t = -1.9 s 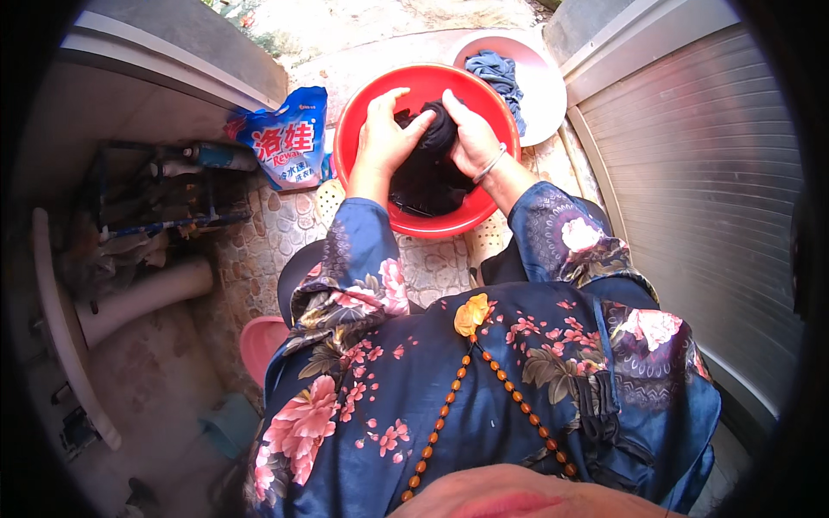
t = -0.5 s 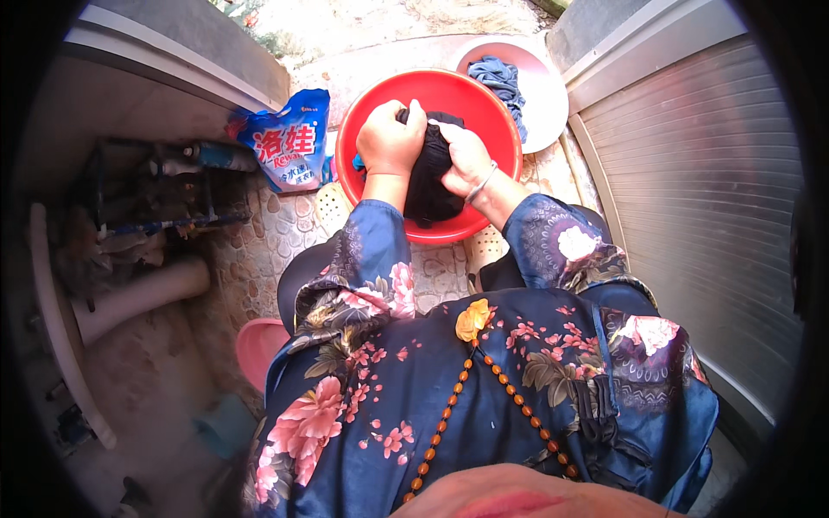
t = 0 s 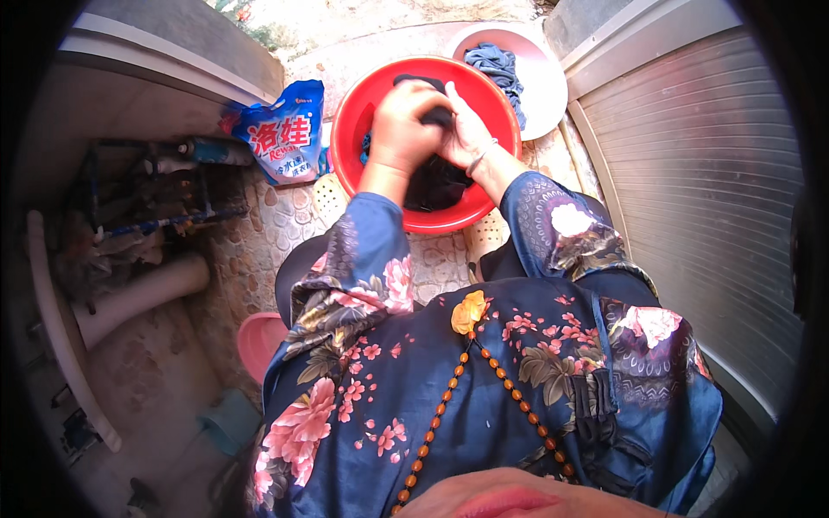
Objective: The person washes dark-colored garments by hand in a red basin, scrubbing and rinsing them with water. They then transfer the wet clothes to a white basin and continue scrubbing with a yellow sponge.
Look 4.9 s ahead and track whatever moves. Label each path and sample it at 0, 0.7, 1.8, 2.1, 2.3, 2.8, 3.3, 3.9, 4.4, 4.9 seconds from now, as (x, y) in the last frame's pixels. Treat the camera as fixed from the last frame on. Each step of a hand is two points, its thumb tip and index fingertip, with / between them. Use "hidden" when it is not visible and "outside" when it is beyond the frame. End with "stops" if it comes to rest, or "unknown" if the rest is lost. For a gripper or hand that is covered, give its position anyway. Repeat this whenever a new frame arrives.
black garment: (434, 162) (418, 135) (440, 144) (430, 170) (434, 142) (428, 160) (434, 162) (406, 165) (413, 173) (426, 158)
left hand: (445, 117)/(448, 104) (476, 134)/(463, 143) (490, 150)/(491, 127) (429, 99)/(417, 103) (476, 135)/(467, 129) (417, 98)/(406, 104) (447, 150)/(426, 117) (491, 141)/(478, 146) (456, 116)/(448, 128) (407, 103)/(395, 104)
right hand: (454, 83)/(426, 92) (436, 108)/(432, 111) (457, 90)/(443, 105) (432, 104)/(419, 108) (443, 95)/(443, 109) (433, 100)/(425, 106) (459, 82)/(448, 84) (459, 103)/(447, 110) (449, 110)/(442, 113) (456, 91)/(441, 93)

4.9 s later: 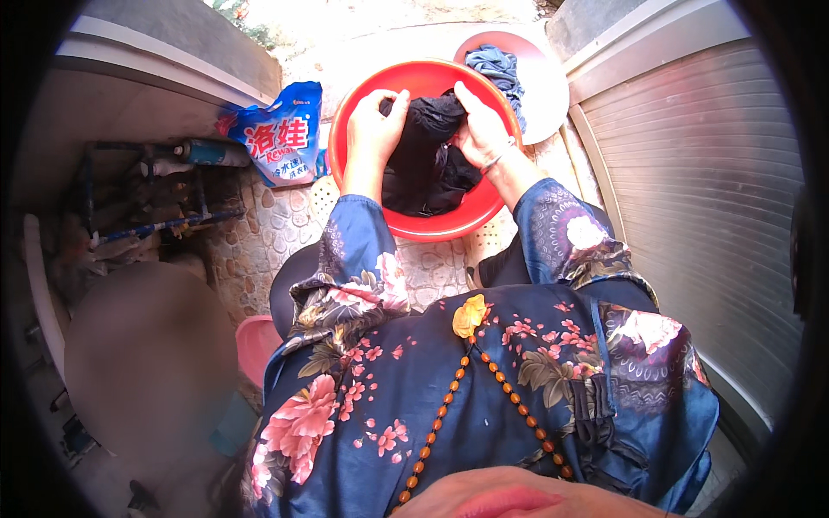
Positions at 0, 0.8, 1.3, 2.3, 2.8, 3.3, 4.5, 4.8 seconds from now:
black garment: (425, 153) (441, 164) (422, 157) (432, 155) (426, 134) (410, 121) (428, 167) (434, 161)
left hand: (406, 97)/(394, 98) (454, 130)/(449, 105) (397, 104)/(383, 89) (411, 148)/(389, 139) (434, 133)/(418, 104) (415, 118)/(396, 79) (383, 143)/(397, 107) (391, 140)/(404, 105)
right hand: (456, 86)/(440, 88) (458, 97)/(437, 105) (441, 111)/(448, 106) (438, 112)/(448, 105) outside (422, 61)/(415, 50) (464, 149)/(468, 154) (464, 131)/(469, 138)

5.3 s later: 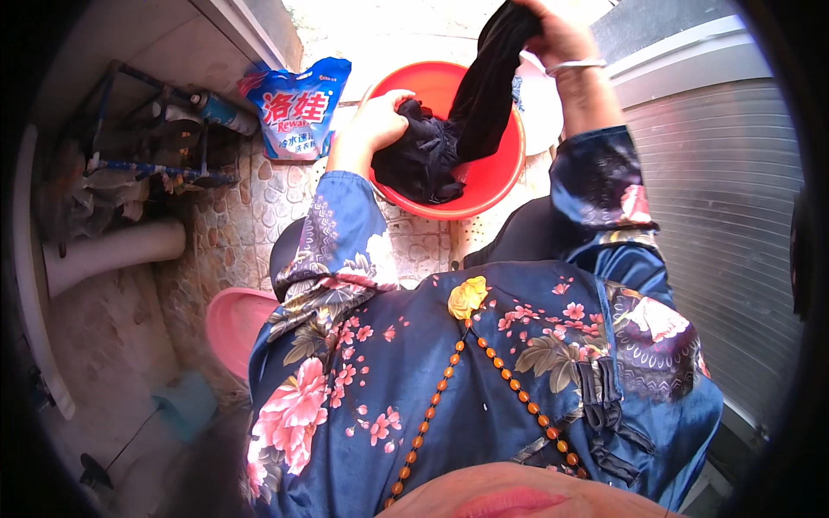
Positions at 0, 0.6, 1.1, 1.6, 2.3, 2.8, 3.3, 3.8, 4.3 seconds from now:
black garment: (451, 136) (486, 86) (489, 85) (446, 81) (418, 122) (432, 146) (445, 147) (432, 146) (437, 152)
left hand: (400, 121)/(412, 92) (466, 128)/(446, 62) (457, 84)/(458, 71) (410, 1)/outside (413, 57)/(424, 42) (433, 150)/(441, 134) (441, 161)/(447, 116) (395, 106)/(395, 96) (429, 124)/(429, 103)

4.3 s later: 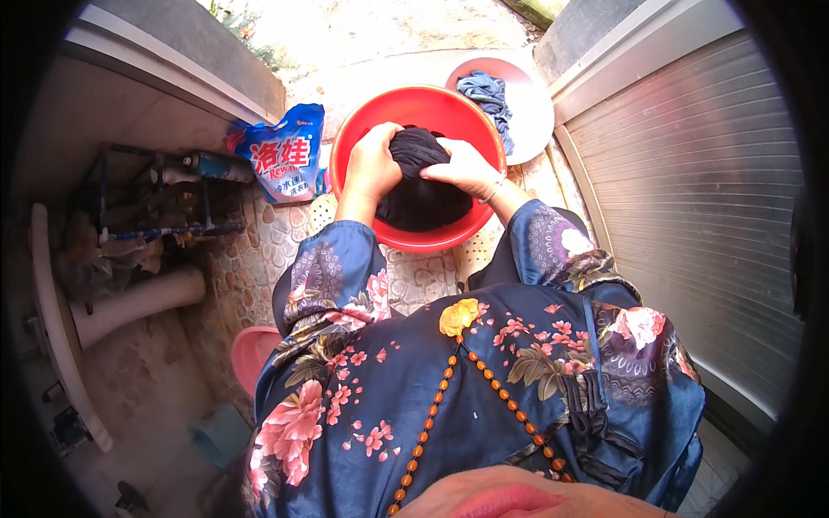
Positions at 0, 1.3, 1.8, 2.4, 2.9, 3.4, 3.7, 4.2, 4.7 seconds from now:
black garment: (420, 179) (426, 160) (425, 168) (441, 167) (410, 177) (435, 192) (434, 194) (428, 180) (435, 179)
left hand: (407, 154)/(404, 134) (402, 142)/(413, 131) (412, 145)/(404, 113) (456, 166)/(436, 167) (468, 160)/(465, 146) (424, 126)/(412, 143) (427, 153)/(414, 137) (412, 175)/(398, 164) (418, 177)/(407, 166)
right hand: (424, 174)/(417, 155) (430, 165)/(421, 134) (433, 155)/(424, 148) (458, 116)/(447, 110) (458, 121)/(439, 132) (438, 127)/(426, 132) (438, 134)/(445, 134) (422, 231)/(404, 192) (432, 228)/(406, 190)

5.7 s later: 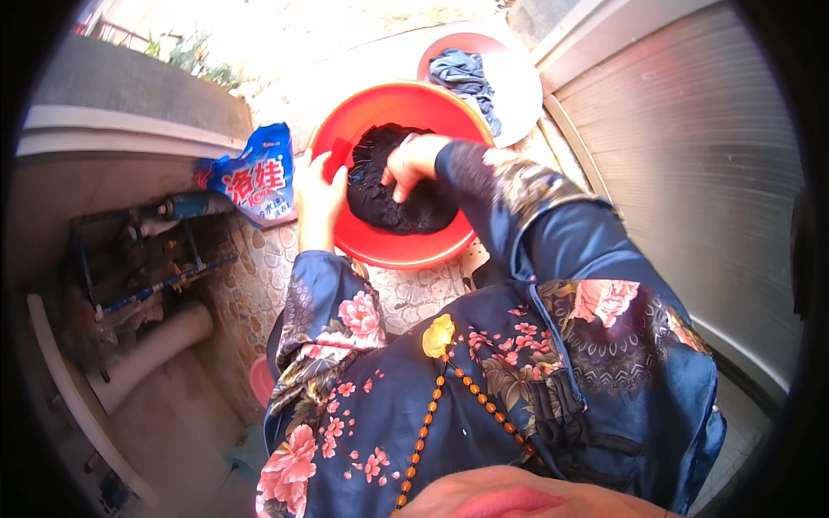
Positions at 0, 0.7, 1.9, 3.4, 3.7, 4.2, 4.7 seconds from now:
white basin: (479, 85) (479, 85) (486, 42) (327, 185) (328, 197) stops
blue-gray garment: (464, 80) (464, 80) (464, 80) (464, 80) (464, 80) (339, 168) (351, 170)
yellow sponge: hidden (505, 85) (505, 85) (505, 85) (344, 219) (345, 204) (349, 203)
left hand: (340, 170)/(324, 153) (318, 197)/(312, 183) (305, 192)/(301, 185) (282, 179)/(265, 175) (300, 181)/(288, 168) (343, 208)/(329, 179) (330, 179)/(333, 168)
right hand: (404, 198)/(388, 178) (514, 141)/(509, 141) (524, 90)/(528, 92) (392, 121)/(398, 99) (353, 175)/(342, 148) (361, 166)/(362, 140) (361, 147)/(366, 147)

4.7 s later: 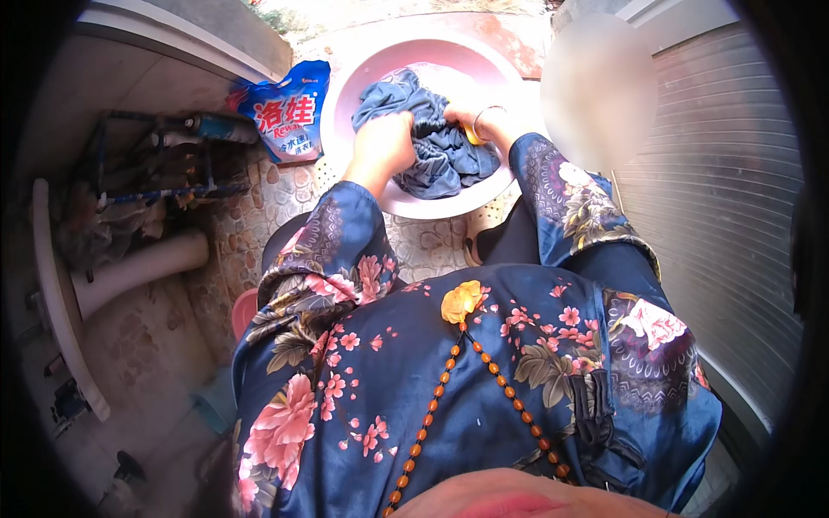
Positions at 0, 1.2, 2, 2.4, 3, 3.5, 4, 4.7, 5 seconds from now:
blue-gray garment: (421, 136) (411, 109) (400, 107) (414, 107) (405, 115) (404, 111) (419, 123) (412, 111) (416, 112)
yellow sponge: (470, 131) (455, 54) (486, 116) (413, 199) (437, 133) (430, 137) (499, 89) (409, 188) (404, 186)
left hand: (401, 136)/(406, 127) (339, 71)/(339, 63) (332, 102)/(301, 82) (397, 133)/(378, 133) (361, 79)/(357, 82) (356, 74)/(354, 81) (357, 103)/(331, 96) (353, 124)/(330, 110) (352, 112)/(341, 108)
right hand: (440, 114)/(444, 117) (391, 33)/(379, 19) (428, 103)/(421, 92) (408, 205)/(383, 185) (437, 139)/(427, 119) (426, 146)/(417, 125) (485, 91)/(486, 81) (419, 178)/(395, 150) (415, 177)/(390, 157)

